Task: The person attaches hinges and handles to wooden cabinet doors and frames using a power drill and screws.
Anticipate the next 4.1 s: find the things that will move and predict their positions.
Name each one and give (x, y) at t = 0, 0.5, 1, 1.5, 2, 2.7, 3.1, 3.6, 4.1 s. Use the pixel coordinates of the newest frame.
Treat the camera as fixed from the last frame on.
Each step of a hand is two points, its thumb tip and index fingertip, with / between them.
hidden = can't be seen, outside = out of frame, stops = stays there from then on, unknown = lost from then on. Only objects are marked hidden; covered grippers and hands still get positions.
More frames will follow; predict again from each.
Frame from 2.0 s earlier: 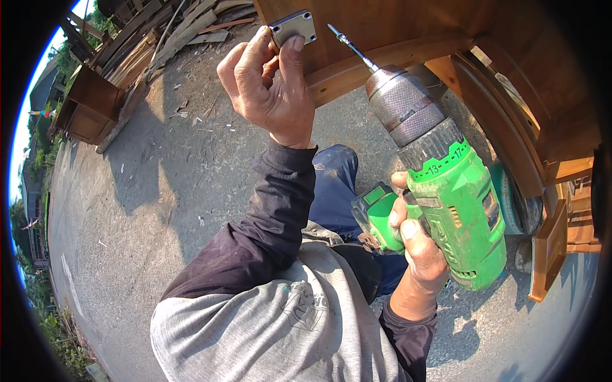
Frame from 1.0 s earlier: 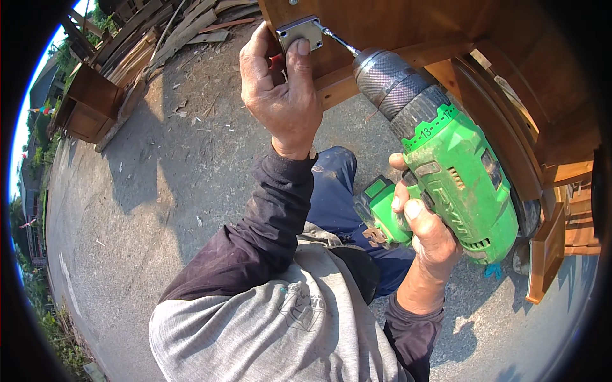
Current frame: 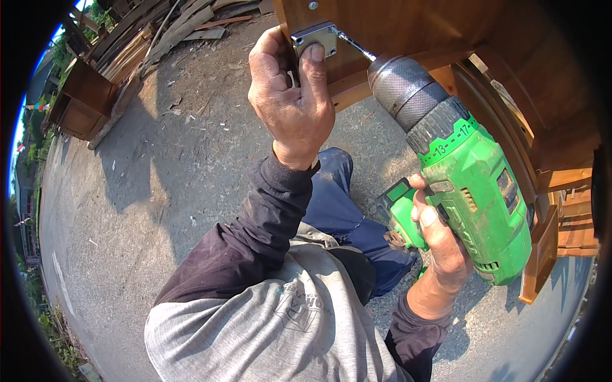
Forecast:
left hand: (316, 47)/(288, 27) (318, 52)/(281, 31) (322, 58)/(293, 47) (327, 57)/(282, 35) (326, 54)/(289, 22) (335, 51)/(303, 18) stops

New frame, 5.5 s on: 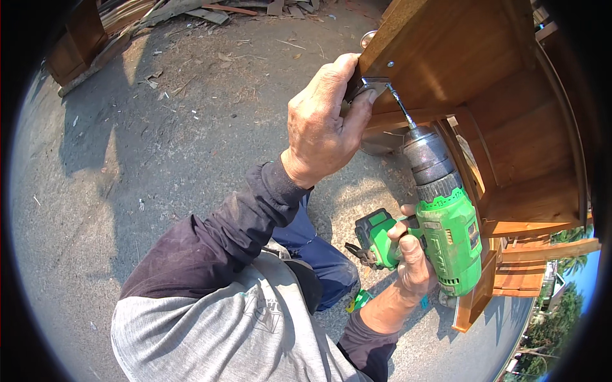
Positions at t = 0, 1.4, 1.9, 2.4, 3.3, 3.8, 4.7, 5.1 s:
green cordless drill: (444, 215) (436, 251) (369, 347) (350, 332) (352, 326) (355, 329) (361, 339) (376, 328)
square metal lock plate: (373, 86) (370, 83) (341, 54) stops
left hand: (369, 94)/(360, 56) (369, 92)/(349, 44) (357, 266)/(368, 262) (363, 291)/(362, 289) (357, 302)/(353, 300) (358, 298)/(354, 297) (389, 297)/(392, 299) (406, 277)/(410, 281)
right hand: (403, 235)/(420, 208) (405, 274)/(419, 239) (357, 341)/(368, 341) (339, 328)/(343, 329) (345, 324)/(352, 327) (348, 324)/(349, 325) (348, 332)/(354, 331) (360, 322)/(372, 320)

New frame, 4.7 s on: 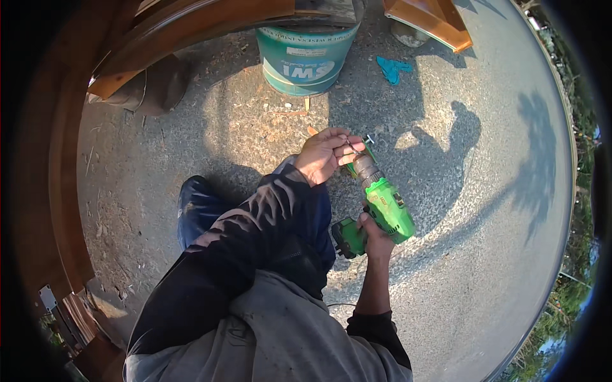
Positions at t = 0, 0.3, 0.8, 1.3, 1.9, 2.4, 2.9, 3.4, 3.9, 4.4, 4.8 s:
green cordless drill: (383, 202) (365, 194) (336, 199) (323, 204) (284, 200) (268, 200) (281, 233) (303, 229) (311, 228) (310, 238) (307, 244)
small brass screw: hidden hidden hidden hidden hidden hidden (103, 199) (97, 225) (103, 234) hidden hidden
left hand: (341, 138)/(348, 134) (295, 126)/(306, 121) (220, 128)/(233, 119) (194, 138)/(203, 128) (123, 166)/(131, 138) (99, 189)/(104, 181) (91, 196)/(96, 199) (87, 220)/(90, 214) (86, 225)/(99, 231) (97, 226)/(110, 229) (105, 223)/(116, 222)
right hand: (361, 217)/(368, 203) (342, 214)/(350, 195) (308, 217)/(313, 192) (294, 223)/(293, 205) (258, 225)/(254, 211) (249, 233)/(243, 214) (256, 258)/(250, 222) (270, 253)/(266, 229) (278, 250)/(272, 232) (277, 253)/(271, 238) (281, 242)/(272, 238)

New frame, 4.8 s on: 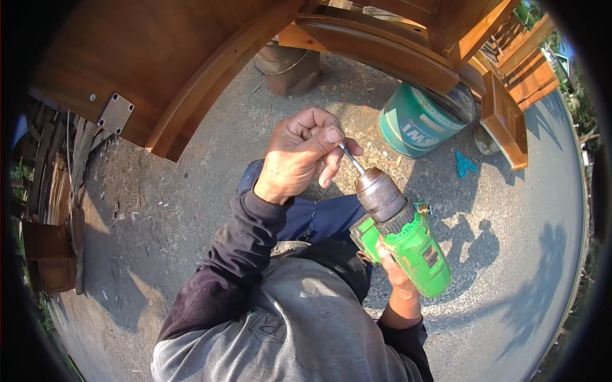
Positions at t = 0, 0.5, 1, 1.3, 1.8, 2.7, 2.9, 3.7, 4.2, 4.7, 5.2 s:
green cordless drill: (410, 244) (398, 236) (381, 220) (329, 197) (293, 170) (280, 143) (292, 142) (287, 139) (275, 136) (334, 149) (357, 175)
square metal lock plate: (116, 114) (116, 114) (116, 114) (116, 114) (116, 112) (119, 111) (119, 111) (117, 112) (118, 112) (123, 108) (113, 101)
small brass screw: hidden hidden (284, 112) (181, 95) (138, 95) (142, 92) (150, 91) (145, 90) hidden hidden hidden
left hand: (337, 126)/(337, 135) (319, 115)/(330, 126) (185, 200)/(193, 155) (114, 131)/(86, 128) (118, 113)/(103, 107) (122, 113)/(108, 106) (123, 111)/(108, 106) (130, 102)/(80, 122) (128, 105)/(80, 127) (129, 108)/(107, 107) (141, 115)/(119, 100)
right hand: (385, 239)/(391, 229) (368, 237)/(379, 221) (345, 222)/(349, 208) (303, 210)/(283, 216) (295, 199)/(270, 204) (274, 178)/(247, 183) (287, 173)/(255, 187) (276, 175)/(251, 185) (263, 175)/(244, 169) (305, 189)/(302, 161) (336, 193)/(337, 177)

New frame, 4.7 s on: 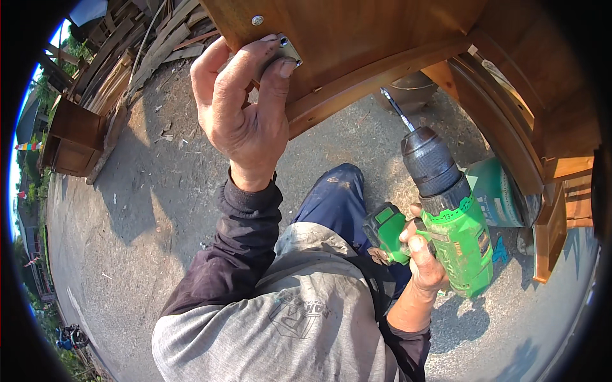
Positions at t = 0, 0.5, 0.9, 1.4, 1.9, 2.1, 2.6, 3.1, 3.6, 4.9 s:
green cordless drill: (450, 222) (443, 241) (435, 252) (456, 262) (400, 202) (376, 203) (419, 189) (414, 154) (444, 179) (459, 285)
square metal lock plate: (279, 57) (263, 37) (263, 37) (263, 37) (263, 37) (263, 37) (263, 37) (263, 37) (263, 37) hidden
left hand: (286, 62)/(262, 44) (300, 81)/(295, 49) (290, 65)/(347, 65) (190, 63)/(165, 41) (335, 124)/(327, 95) (326, 120)/(316, 94) (244, 133)/(217, 119) (242, 116)/(213, 98) (287, 123)/(328, 112) (259, 180)/(268, 196)
right hand: (409, 239)/(419, 215) (418, 246)/(426, 233) (404, 258)/(419, 247) (431, 265)/(443, 251) (384, 211)/(389, 204) (342, 194)/(344, 184) (395, 213)/(397, 189) (381, 192)/(389, 175) (404, 218)/(417, 193) (418, 293)/(432, 262)

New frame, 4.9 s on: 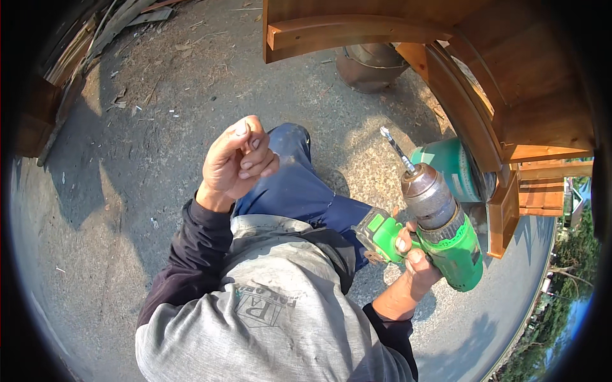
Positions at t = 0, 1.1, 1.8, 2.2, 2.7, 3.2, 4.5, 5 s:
green cordless drill: (444, 234) (363, 153) (407, 204) (397, 215) (409, 230) (409, 233) (366, 205) (385, 219)
left hand: (244, 123)/(251, 141) (271, 190)/(264, 199) (343, 130)/(366, 145) (342, 132)/(363, 140) (341, 133)/(368, 145) (352, 139)/(376, 150) (354, 92)/(372, 99) (396, 99)/(411, 112)
right hand: (406, 244)/(414, 215) (356, 163)/(357, 160) (386, 215)/(393, 200) (373, 226)/(383, 211) (382, 244)/(391, 222) (376, 247)/(386, 229) (333, 213)/(341, 207) (345, 220)/(351, 215)

